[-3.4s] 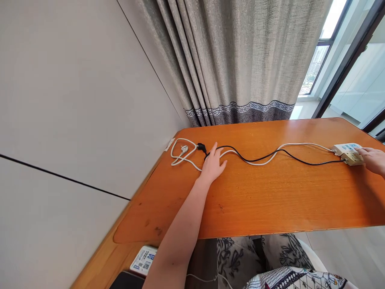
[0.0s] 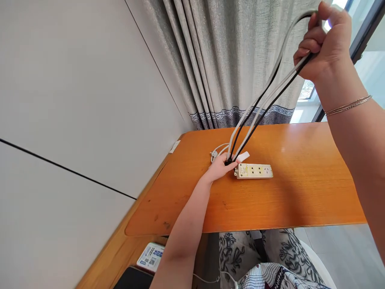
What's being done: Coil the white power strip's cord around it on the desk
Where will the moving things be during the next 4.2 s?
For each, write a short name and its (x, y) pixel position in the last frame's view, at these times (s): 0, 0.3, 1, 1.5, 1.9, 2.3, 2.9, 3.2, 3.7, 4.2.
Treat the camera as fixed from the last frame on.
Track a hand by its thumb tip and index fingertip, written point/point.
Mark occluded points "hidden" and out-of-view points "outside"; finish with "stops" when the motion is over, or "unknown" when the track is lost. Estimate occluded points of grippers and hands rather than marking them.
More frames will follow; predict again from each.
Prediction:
yellowed power strip with black cord: (255, 171) (248, 187) (250, 198) (246, 204) (236, 197) (241, 194) (242, 204) (238, 205) (238, 207) (237, 208)
white power strip with white cord: (243, 157) (244, 161) (245, 166) (245, 171) (247, 169) (246, 168) (249, 169) (251, 169) stops
left hand: (240, 163)/(238, 162) (238, 164)/(237, 160) (237, 159)/(239, 172) (242, 169)/(233, 176) (228, 149)/(225, 158) (221, 143)/(226, 154) (224, 147)/(231, 161) (213, 152)/(234, 158) (234, 160)/(232, 168) (233, 159)/(232, 169)
right hand: (319, 13)/(314, 19) (317, 60)/(317, 61) (313, 74)/(318, 76) (303, 82)/(307, 86) (297, 127)/(299, 131) (301, 146)/(292, 146) (230, 168)/(216, 167) (219, 142)/(216, 144) (222, 144)/(223, 147) (239, 153)/(232, 150)

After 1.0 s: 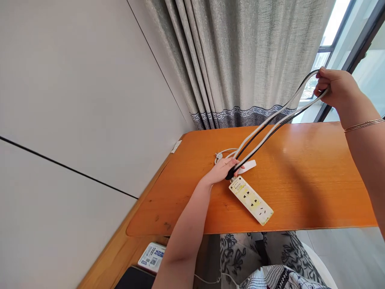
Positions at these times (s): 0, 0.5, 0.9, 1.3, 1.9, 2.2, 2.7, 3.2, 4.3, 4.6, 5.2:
yellowed power strip with black cord: (251, 200) (247, 206) (238, 198) (242, 195) (244, 206) (239, 206) (239, 208) (238, 210) (234, 205) (229, 205) (226, 202)
white power strip with white cord: (247, 166) (245, 172) (247, 170) (246, 169) (250, 169) (252, 169) (251, 170) (252, 172) (259, 175) (259, 177) (255, 176)
left hand: (239, 160)/(240, 173) (243, 170)/(235, 177) (229, 149)/(227, 159) (223, 144)/(227, 155) (225, 147)/(232, 161) (215, 153)/(235, 159) (235, 161)/(234, 169) (235, 160)/(233, 169) (240, 165)/(243, 164) (241, 165)/(244, 165) (239, 164)/(238, 162)
right hand: (316, 74)/(321, 75) (306, 82)/(310, 85) (299, 127)/(301, 131) (304, 147)/(294, 147) (232, 169)/(218, 168) (220, 143)/(217, 145) (224, 145)/(225, 147) (240, 154)/(233, 150) (241, 155)/(248, 159) (241, 156)/(246, 160) (237, 160)/(239, 157)

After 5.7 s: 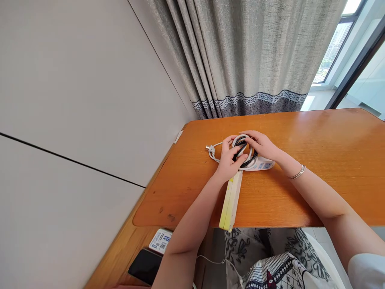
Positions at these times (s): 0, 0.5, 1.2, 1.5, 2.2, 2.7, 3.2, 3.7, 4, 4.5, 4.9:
yellowed power strip with black cord: (231, 201) (242, 201) (244, 201) (248, 210) (247, 220) (249, 218) (290, 181) (287, 176) (287, 186) (289, 180) (296, 168)
white power strip with white cord: (260, 164) (257, 170) (261, 157) (261, 156) (249, 169) (260, 173) (259, 154) (259, 139) (264, 147) (257, 155) (254, 149)
left hand: (246, 154)/(244, 156) (229, 146)/(233, 147) (247, 161)/(240, 135) (248, 167)/(242, 142) (242, 171)/(234, 148) (242, 162)/(238, 151) (264, 180)/(257, 145) (257, 188)/(250, 139) (250, 197)/(253, 142) (258, 170)/(254, 157) (252, 161)/(244, 153)
right hand: (244, 139)/(237, 137) (239, 148)/(230, 136) (244, 142)/(237, 141) (245, 144)/(239, 152) (239, 149)/(236, 146) (248, 132)/(254, 126) (268, 116)/(269, 112) (302, 107)/(296, 94) (304, 109)/(300, 96) (308, 100)/(311, 96) (295, 103)/(281, 91)

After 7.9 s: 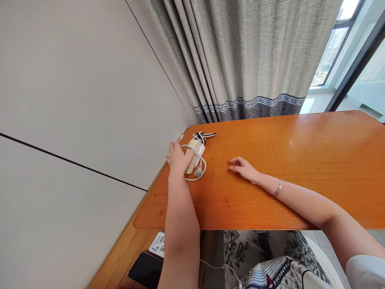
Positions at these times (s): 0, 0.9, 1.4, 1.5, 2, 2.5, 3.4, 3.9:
left hand: (191, 149)/(180, 140) (245, 166)/(249, 160) stops
right hand: (230, 168)/(230, 163) (250, 164)/(251, 158) (246, 184)/(244, 186) (246, 189)/(244, 190) stops

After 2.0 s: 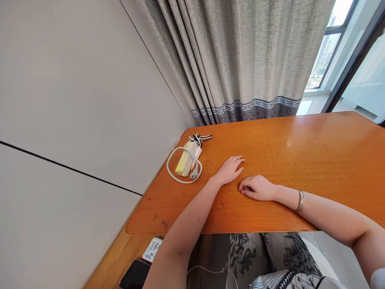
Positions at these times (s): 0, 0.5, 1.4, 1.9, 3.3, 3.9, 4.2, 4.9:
yellowed power strip with black cord: (185, 159) (185, 159) (185, 159) (185, 159) (190, 153) (196, 153) (218, 157) (230, 156)
white power strip with white cord: (192, 160) (192, 160) (192, 160) (192, 160) (197, 153) (202, 152) (224, 158) (234, 161)
left hand: (242, 168)/(245, 161) (242, 168)/(245, 161) (242, 167)/(245, 161) (242, 168)/(246, 161) (199, 154)/(185, 149) (201, 157)/(195, 153) (218, 159)/(218, 151) (228, 161)/(227, 151)
right hand: (243, 192)/(240, 193) (243, 191)/(240, 193) (243, 191)/(240, 193) (244, 191)/(241, 193) (243, 192)/(241, 193) (241, 188)/(240, 189) (249, 163)/(248, 158) (262, 155)/(262, 151)

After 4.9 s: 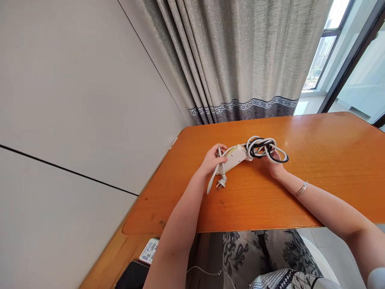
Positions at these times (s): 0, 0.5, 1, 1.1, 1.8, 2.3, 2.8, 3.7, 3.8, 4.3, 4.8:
yellowed power strip with black cord: (230, 154) (214, 163) (219, 164) (219, 164) (213, 164) stops
white power strip with white cord: (233, 160) (237, 153) (241, 146) (241, 145) (239, 141) (244, 140) stops
left hand: (227, 160)/(226, 150) (254, 157)/(249, 140) (269, 179)/(262, 148) (268, 178)/(262, 149) (252, 165)/(250, 144) (250, 164)/(248, 144) (242, 151)/(246, 146) (239, 148)/(240, 144) (238, 148)/(239, 144) (238, 152)/(239, 143) (240, 149)/(242, 147)
right hand: (261, 154)/(261, 150) (259, 151)/(262, 150) (256, 155)/(260, 153) (255, 156)/(259, 152) (260, 152)/(253, 144) (254, 156)/(255, 152) (254, 154)/(259, 153) (255, 163)/(257, 154) (253, 161)/(258, 155) (257, 154)/(261, 152) (258, 153)/(262, 152)

